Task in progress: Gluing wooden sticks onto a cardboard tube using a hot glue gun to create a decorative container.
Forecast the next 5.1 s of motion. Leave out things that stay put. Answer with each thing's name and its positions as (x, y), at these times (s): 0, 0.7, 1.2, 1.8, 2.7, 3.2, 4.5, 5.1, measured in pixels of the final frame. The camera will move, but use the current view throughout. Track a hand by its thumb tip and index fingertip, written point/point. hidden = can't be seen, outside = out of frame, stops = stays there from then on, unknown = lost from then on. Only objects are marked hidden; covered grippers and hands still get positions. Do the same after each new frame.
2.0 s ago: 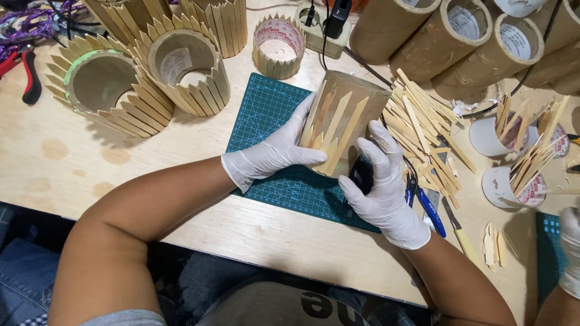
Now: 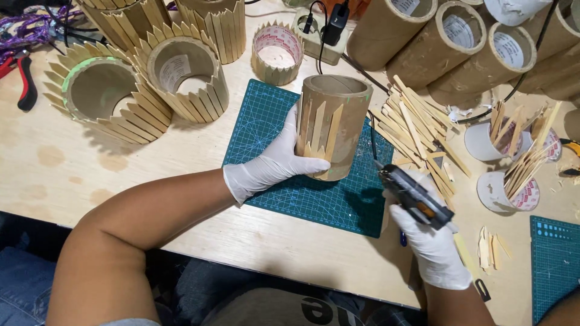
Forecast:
black hot glue gun: (414, 196) (380, 197) stops
right hand: (390, 205)/(406, 171) (356, 205)/(361, 192) (357, 204)/(364, 190) (358, 205)/(367, 190) (356, 202)/(364, 190) (356, 203)/(367, 190) stops

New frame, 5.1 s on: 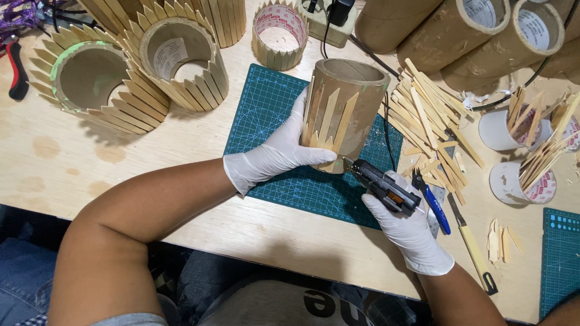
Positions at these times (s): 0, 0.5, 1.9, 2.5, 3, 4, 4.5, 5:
black hot glue gun: (385, 187) (377, 195) (354, 199) stops
short pointed wooden stick: hidden hidden (503, 235) (413, 184) (355, 157) (345, 153) (342, 152) (341, 150)
right hand: (362, 194)/(376, 186) (360, 205)/(372, 182) (509, 245)/(504, 226) (416, 187)/(423, 172) (361, 156)/(366, 140) (350, 146)/(358, 129) (344, 160)/(356, 130) (339, 163)/(351, 130)

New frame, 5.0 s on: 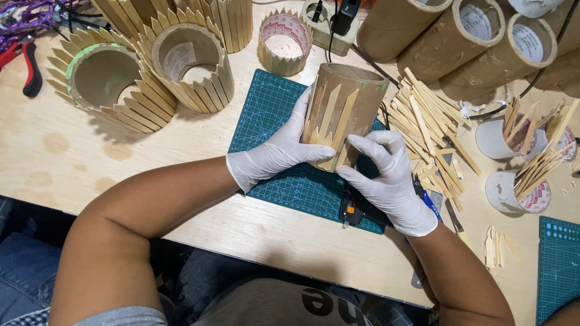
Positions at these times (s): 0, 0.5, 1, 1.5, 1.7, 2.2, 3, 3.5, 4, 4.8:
black hot glue gun: (353, 205) (353, 205) (353, 205) (353, 205) (353, 205) (353, 205) (353, 205) (353, 205) (359, 198) (409, 192)
right hand: (341, 167)/(353, 135) (339, 167)/(351, 136) (338, 168)/(351, 136) (338, 167)/(352, 135) (338, 167)/(351, 134) (342, 167)/(350, 140) (338, 166)/(348, 145) (340, 172)/(342, 147) (372, 224)/(373, 186) (378, 204)/(385, 184)

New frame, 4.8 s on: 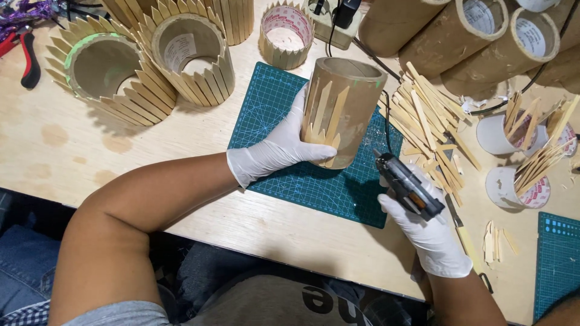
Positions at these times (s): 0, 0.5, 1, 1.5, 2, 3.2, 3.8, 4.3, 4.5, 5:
black hot glue gun: (408, 186) (389, 191) (382, 188) stops
right hand: (377, 198)/(383, 178) (370, 195)/(380, 176) (360, 193)/(370, 179) (362, 194)/(370, 178) (363, 191)/(375, 171) (358, 191)/(365, 175) (358, 191)/(366, 176) (357, 193)/(366, 175) (359, 190)/(366, 172) (357, 196)/(368, 183)

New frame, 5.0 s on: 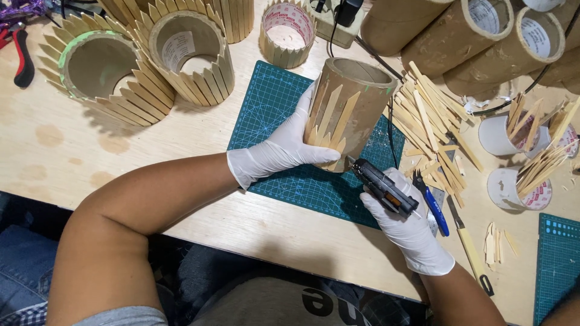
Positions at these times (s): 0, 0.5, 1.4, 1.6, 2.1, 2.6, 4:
black hot glue gun: (384, 186) (385, 186) (385, 184) (385, 185) (385, 185) (376, 198) (360, 194)
right hand: (359, 198)/(370, 184) (360, 195)/(370, 186) (359, 195)/(372, 186) (358, 195)/(372, 186) (361, 194)/(373, 187) (368, 212)/(379, 187) (516, 97)/(519, 90)

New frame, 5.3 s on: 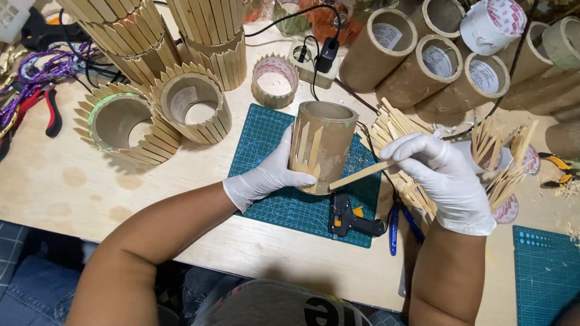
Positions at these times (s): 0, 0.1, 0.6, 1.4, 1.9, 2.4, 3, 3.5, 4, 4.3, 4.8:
long pointed wooden stick: (361, 174) (361, 179) (346, 167) (330, 161) (330, 155) (333, 155) stops
left hand: (314, 179)/(308, 121) (314, 179)/(307, 121) (317, 182)/(303, 118) (317, 182)/(305, 118) (320, 182)/(306, 117) (323, 182)/(310, 116) stops
right hand: (399, 162)/(400, 160) (393, 160)/(392, 158) (364, 148)/(367, 133) (340, 131)/(337, 124) (347, 165)/(351, 149) (324, 184)/(336, 155) stops

